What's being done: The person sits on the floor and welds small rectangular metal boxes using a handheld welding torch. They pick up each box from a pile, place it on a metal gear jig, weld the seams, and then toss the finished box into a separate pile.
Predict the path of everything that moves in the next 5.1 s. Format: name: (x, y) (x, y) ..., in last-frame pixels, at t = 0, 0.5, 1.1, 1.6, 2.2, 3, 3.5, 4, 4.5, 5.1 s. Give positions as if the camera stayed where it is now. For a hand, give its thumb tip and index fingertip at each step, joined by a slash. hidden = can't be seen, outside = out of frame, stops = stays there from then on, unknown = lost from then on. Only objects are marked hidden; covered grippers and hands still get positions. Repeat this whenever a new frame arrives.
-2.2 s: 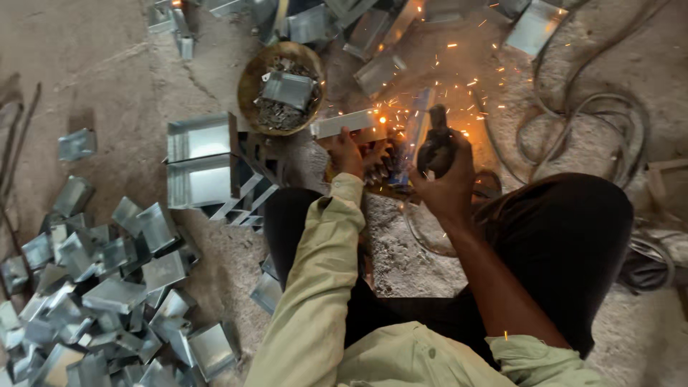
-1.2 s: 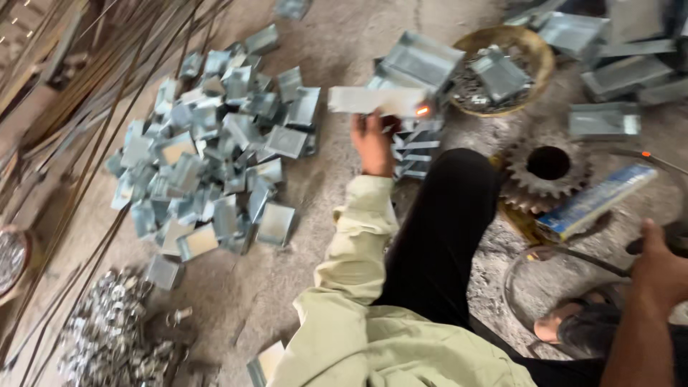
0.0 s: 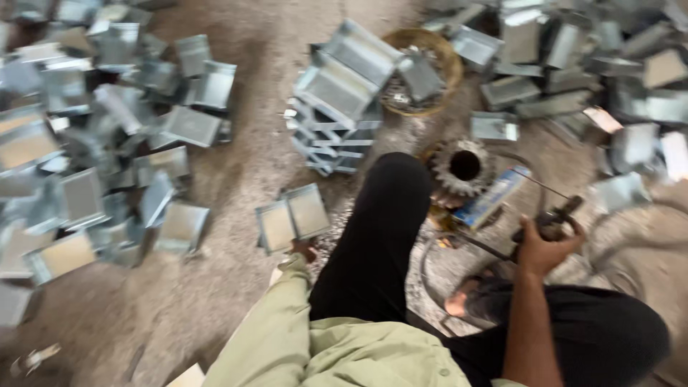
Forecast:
handheld welding torch: (550, 223) (544, 228) (560, 235) (569, 253) (579, 237) (563, 229) (567, 230) (568, 228) (564, 228) (582, 233)
small rectangular metal box: (275, 226) (260, 216) (250, 235) (399, 24) (497, 173) (521, 168) stops
left hand: (267, 211)/(256, 204) (296, 226)/(266, 213) (265, 233)/(257, 233) (383, 97)/(367, 50) (475, 172)/(497, 154) (535, 117)/(527, 115) (529, 109)/(522, 107) (527, 108)/(520, 106) (524, 107)/(517, 105) (520, 127)/(521, 112)
right hand: (526, 217)/(573, 218) (522, 219)/(567, 225) (554, 224)/(579, 232) (572, 242)/(576, 248) (545, 230)/(598, 236) (529, 229)/(589, 222) (531, 230)/(589, 224) (534, 230)/(593, 224) (533, 231)/(588, 225) (546, 229)/(603, 231)

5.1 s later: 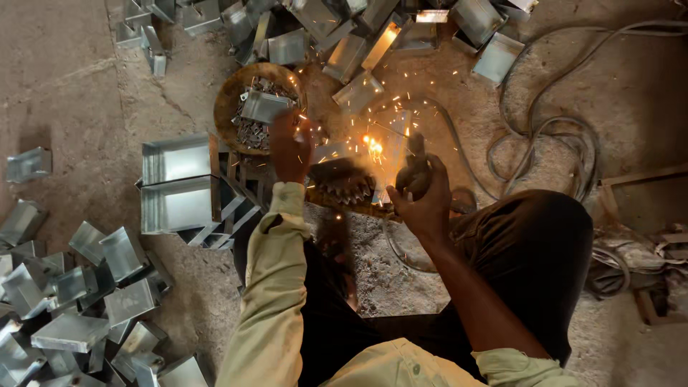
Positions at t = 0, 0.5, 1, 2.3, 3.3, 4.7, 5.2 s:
handheld welding torch: (414, 169) (418, 168) (404, 175) (401, 174) (410, 170) (405, 170) (404, 171)
small rectangular metal box: (338, 153) (328, 114) (335, 141) (329, 140) (327, 149) (346, 160) (346, 160)
left hand: (309, 124)/(299, 112) (341, 134)/(331, 130) (331, 140)/(331, 143) (330, 145)/(336, 150) (344, 164)/(342, 160) (313, 140)/(310, 133) (310, 139)/(308, 133)
right hand: (390, 189)/(424, 155) (391, 188)/(429, 158) (385, 197)/(414, 164) (382, 194)/(403, 160) (389, 187)/(420, 157) (381, 188)/(412, 158) (382, 189)/(413, 159)

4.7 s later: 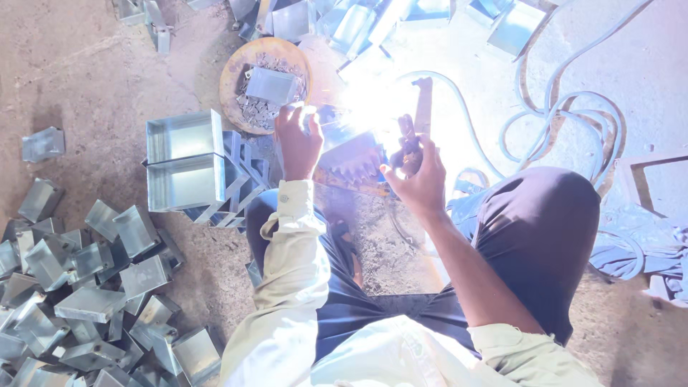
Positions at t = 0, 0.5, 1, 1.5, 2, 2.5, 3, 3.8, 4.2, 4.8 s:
small rectangular metal box: (346, 137) (346, 137) (352, 133) (358, 131) (334, 121) (337, 121) (339, 121) (332, 122) (337, 121) (339, 147)
left hand: (313, 118)/(311, 111) (310, 117)/(308, 111) (308, 115)/(302, 105) (355, 140)/(343, 121) (333, 123)/(328, 125) (334, 122)/(333, 127) (306, 125)/(310, 130) (303, 128)/(308, 133) (310, 126)/(317, 131) (335, 124)/(340, 130)
right hand: (384, 168)/(415, 135) (384, 169)/(416, 136) (386, 165)/(412, 138) (393, 163)/(430, 135) (391, 165)/(427, 135) (385, 171)/(416, 138) (388, 168)/(419, 135) (389, 173)/(411, 143) (390, 163)/(419, 140) (391, 161)/(428, 132)

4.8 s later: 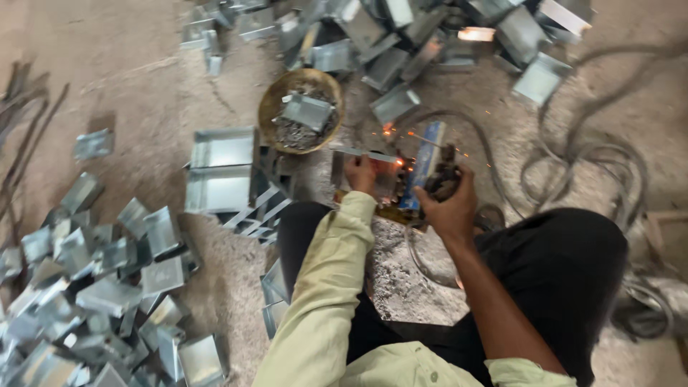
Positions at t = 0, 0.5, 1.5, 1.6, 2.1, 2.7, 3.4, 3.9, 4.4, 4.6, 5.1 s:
handheld welding torch: (442, 177) (446, 169) (437, 183) (432, 185) (428, 193) (438, 198) (454, 181) (443, 171) (452, 165) stops
small rectangular metal box: (365, 172) outside hidden hidden hidden hidden hidden hidden hidden hidden hidden
small rectangular metal box: (273, 285) (273, 285) (273, 285) (265, 282) (273, 290) (118, 275) (363, 154) (386, 153) (390, 146) (384, 144) (384, 144)
left hand: (363, 150)/(367, 156) (57, 255)/(32, 253) (277, 289)/(263, 294) (281, 288)/(267, 293) (275, 295)/(279, 301) (167, 282)/(128, 293) (344, 161)/(340, 135) (367, 158)/(371, 134) (382, 169)/(381, 141) (377, 170)/(375, 140) (378, 176)/(377, 144)
right hand: (417, 188)/(454, 165) (421, 182)/(454, 158) (421, 180)/(445, 164) (417, 184)/(440, 169) (409, 191)/(437, 177) (419, 191)/(449, 181) (434, 178)/(463, 171) (418, 184)/(458, 160) (431, 178)/(472, 148) stops

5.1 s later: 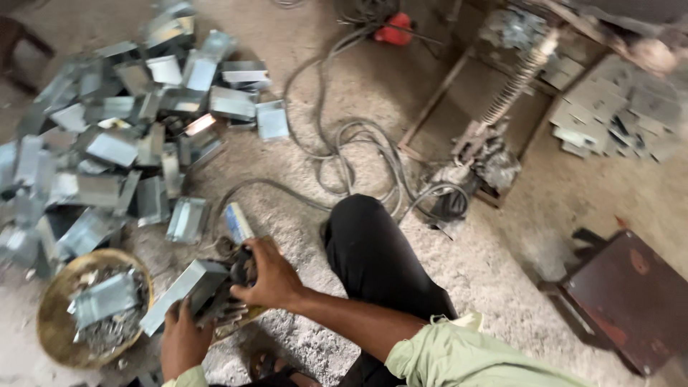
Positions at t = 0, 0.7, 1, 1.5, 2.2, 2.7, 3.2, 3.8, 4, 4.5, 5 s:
handheld welding torch: (243, 267) (244, 287) (240, 288) (246, 284) (243, 283) (243, 284) (235, 279) (245, 272) stops
small rectangular metal box: (185, 295) (186, 316) (183, 310) (179, 317) (185, 309) (184, 309) (185, 308) (186, 307) (188, 308) (134, 321) (183, 319)
left hand: (212, 318)/(186, 295) (223, 337)/(210, 321) (218, 328)/(194, 314) (226, 327)/(200, 321) (218, 329)/(205, 325) (223, 328)/(204, 322) (225, 327)/(208, 315) (204, 314)/(167, 302) (191, 322)/(163, 304) (167, 323)/(122, 322) (178, 319)/(163, 301)
right hand: (234, 290)/(246, 239) (237, 311)/(244, 271) (237, 314)/(240, 274) (237, 310)/(241, 275) (239, 308)/(244, 272) (239, 306)/(241, 275) (233, 307)/(233, 280) (238, 297)/(247, 260) (236, 293)/(250, 257) (236, 296)/(249, 259) (235, 299)/(247, 260)

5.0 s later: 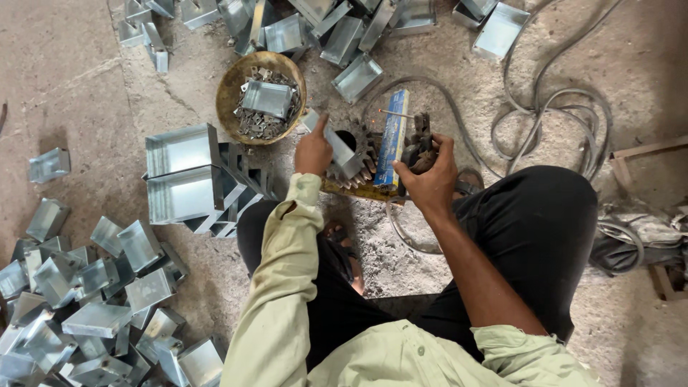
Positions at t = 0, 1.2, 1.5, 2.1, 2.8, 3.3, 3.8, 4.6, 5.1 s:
handheld welding torch: (419, 145) (402, 157) (402, 156) (404, 153) (413, 147) (414, 151) (417, 150) (415, 152) (411, 158)
small rectangular metal box: (332, 144) (347, 138) (341, 133) (341, 133) (341, 133) (350, 136) (347, 142) (347, 138) (338, 140)
left hand: (325, 141)/(323, 117) (332, 141)/(337, 115) (319, 130)/(319, 101) (312, 118)/(307, 97) (306, 115)/(297, 91) (344, 155)/(334, 112) (353, 158)/(348, 145) (338, 139)/(338, 133) (337, 157)/(334, 136)
right hand: (395, 163)/(430, 138) (380, 175)/(409, 144) (382, 174)/(408, 145) (383, 170)/(408, 145) (390, 165)/(418, 140) (390, 167)/(422, 141) (392, 165)/(426, 140) (391, 169)/(422, 146) (394, 174)/(420, 149)

